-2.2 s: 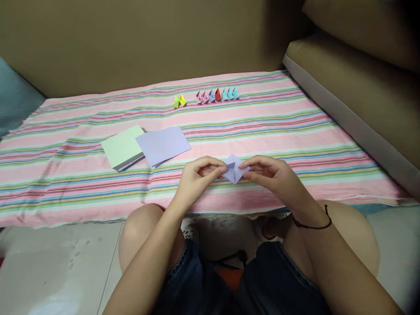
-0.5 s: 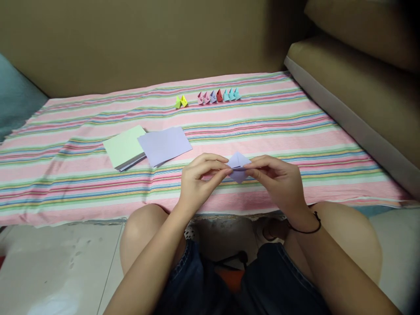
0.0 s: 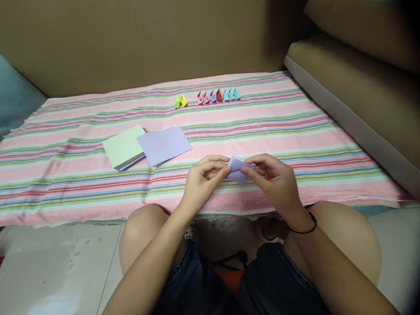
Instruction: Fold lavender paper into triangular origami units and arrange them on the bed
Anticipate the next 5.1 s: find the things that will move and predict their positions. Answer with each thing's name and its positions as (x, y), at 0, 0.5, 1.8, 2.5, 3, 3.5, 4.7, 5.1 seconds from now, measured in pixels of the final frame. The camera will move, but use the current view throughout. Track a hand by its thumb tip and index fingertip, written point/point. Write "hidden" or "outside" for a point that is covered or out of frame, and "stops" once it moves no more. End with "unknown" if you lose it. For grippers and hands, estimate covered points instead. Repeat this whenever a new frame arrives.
left hand: (232, 169)/(233, 173) (234, 170)/(229, 170) (234, 172)/(231, 170) (238, 183)/(234, 171) (233, 175)/(234, 169) (233, 175)/(235, 172) (233, 171)/(232, 165) (234, 172)/(234, 163)

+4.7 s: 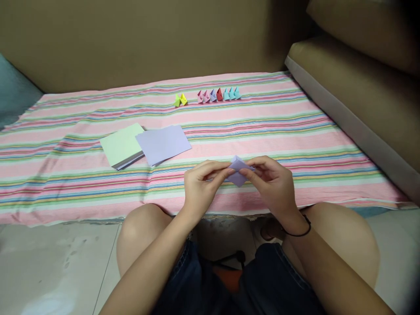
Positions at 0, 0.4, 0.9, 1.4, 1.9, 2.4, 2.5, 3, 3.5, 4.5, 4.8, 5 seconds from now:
folded lavender origami paper: (238, 171) (238, 173) (238, 175) (240, 179) (240, 180) (240, 179) (239, 176) (240, 178) (241, 177) (237, 183) stops
left hand: (234, 172)/(233, 166) (234, 172)/(235, 163) (234, 172)/(233, 166) (237, 176)/(242, 171) (237, 175)/(239, 169) (239, 176)/(234, 165) (241, 176)/(234, 166) (240, 174)/(237, 168) (233, 170)/(241, 163) (239, 183)/(236, 174) stops
right hand: (241, 171)/(243, 166) (241, 171)/(244, 169) (239, 173)/(239, 163) (243, 172)/(242, 169) (243, 172)/(239, 164) (242, 171)/(242, 168) (243, 170)/(243, 167) (243, 167)/(242, 166) (244, 165)/(244, 163) (237, 173)/(236, 171) stops

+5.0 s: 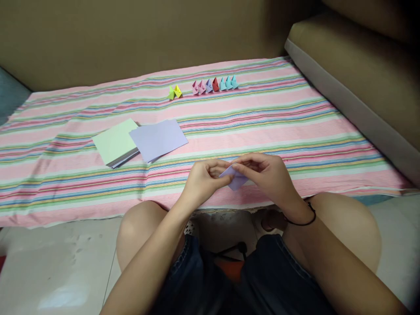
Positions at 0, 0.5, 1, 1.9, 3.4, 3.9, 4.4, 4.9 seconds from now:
folded lavender origami paper: (235, 178) (240, 179) (237, 176) (235, 170) (237, 170) (236, 169) (234, 167) (238, 171)
left hand: (236, 178)/(236, 169) (230, 183)/(243, 166) (235, 173)/(232, 170) (232, 165)/(227, 167) (232, 165)/(227, 168) (232, 166)/(226, 168) (231, 164)/(226, 166) (234, 168)/(227, 170)
right hand: (234, 167)/(233, 165) (238, 167)/(237, 165) (233, 167)/(232, 158) (231, 167)/(234, 168) (244, 154)/(239, 163) (241, 158)/(239, 161) (235, 163)/(234, 159) (241, 156)/(243, 167)

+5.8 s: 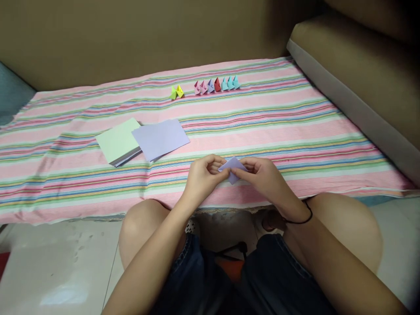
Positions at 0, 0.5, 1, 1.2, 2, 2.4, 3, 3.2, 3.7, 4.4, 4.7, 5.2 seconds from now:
folded lavender origami paper: (233, 169) (238, 169) (238, 171) (240, 171) (232, 167) (232, 157) (228, 163) (231, 161) (230, 163) (231, 168) stops
left hand: (233, 171)/(229, 166) (228, 172)/(231, 165) (236, 170)/(233, 167) (237, 170)/(235, 170) (228, 162)/(224, 162) (226, 156)/(229, 154) (225, 159)/(223, 157) (232, 169)/(228, 156) (229, 163)/(227, 156) (230, 166)/(223, 158) (228, 160)/(219, 156) (228, 163)/(230, 154)
right hand: (231, 170)/(228, 170) (236, 169)/(232, 166) (234, 172)/(235, 174) (233, 174)/(237, 176) (233, 168)/(231, 163) (228, 169)/(226, 156) (232, 173)/(226, 164) (232, 175)/(227, 160) (243, 167)/(234, 165) (242, 174)/(228, 172) stops

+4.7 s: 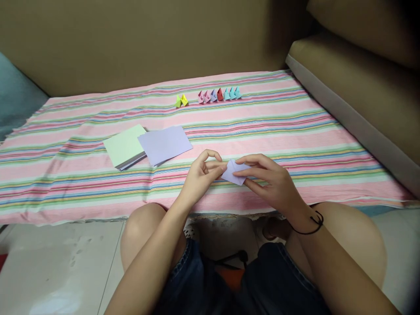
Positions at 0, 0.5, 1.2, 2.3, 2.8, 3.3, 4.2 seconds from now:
left hand: (230, 167)/(222, 163) (230, 169)/(232, 160) (234, 171)/(234, 172) (235, 173)/(230, 174) (232, 170)/(228, 173) (234, 171)/(229, 175) (235, 170)/(233, 169)
right hand: (245, 177)/(233, 177) (243, 176)/(233, 178) (243, 172)/(242, 166) (243, 173)/(246, 167) (242, 174)/(246, 169) (242, 170)/(247, 172) (240, 175)/(246, 175)

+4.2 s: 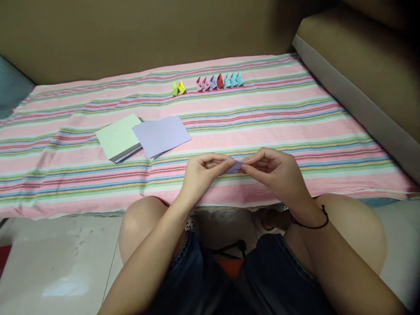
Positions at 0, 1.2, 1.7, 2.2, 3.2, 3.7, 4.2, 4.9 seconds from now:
right hand: (240, 167)/(247, 167) (243, 158)/(242, 168) (247, 155)/(242, 164) (244, 158)/(244, 160) (235, 163)/(236, 167) (240, 158)/(241, 167) (238, 164)/(237, 161) (236, 166)/(237, 162)

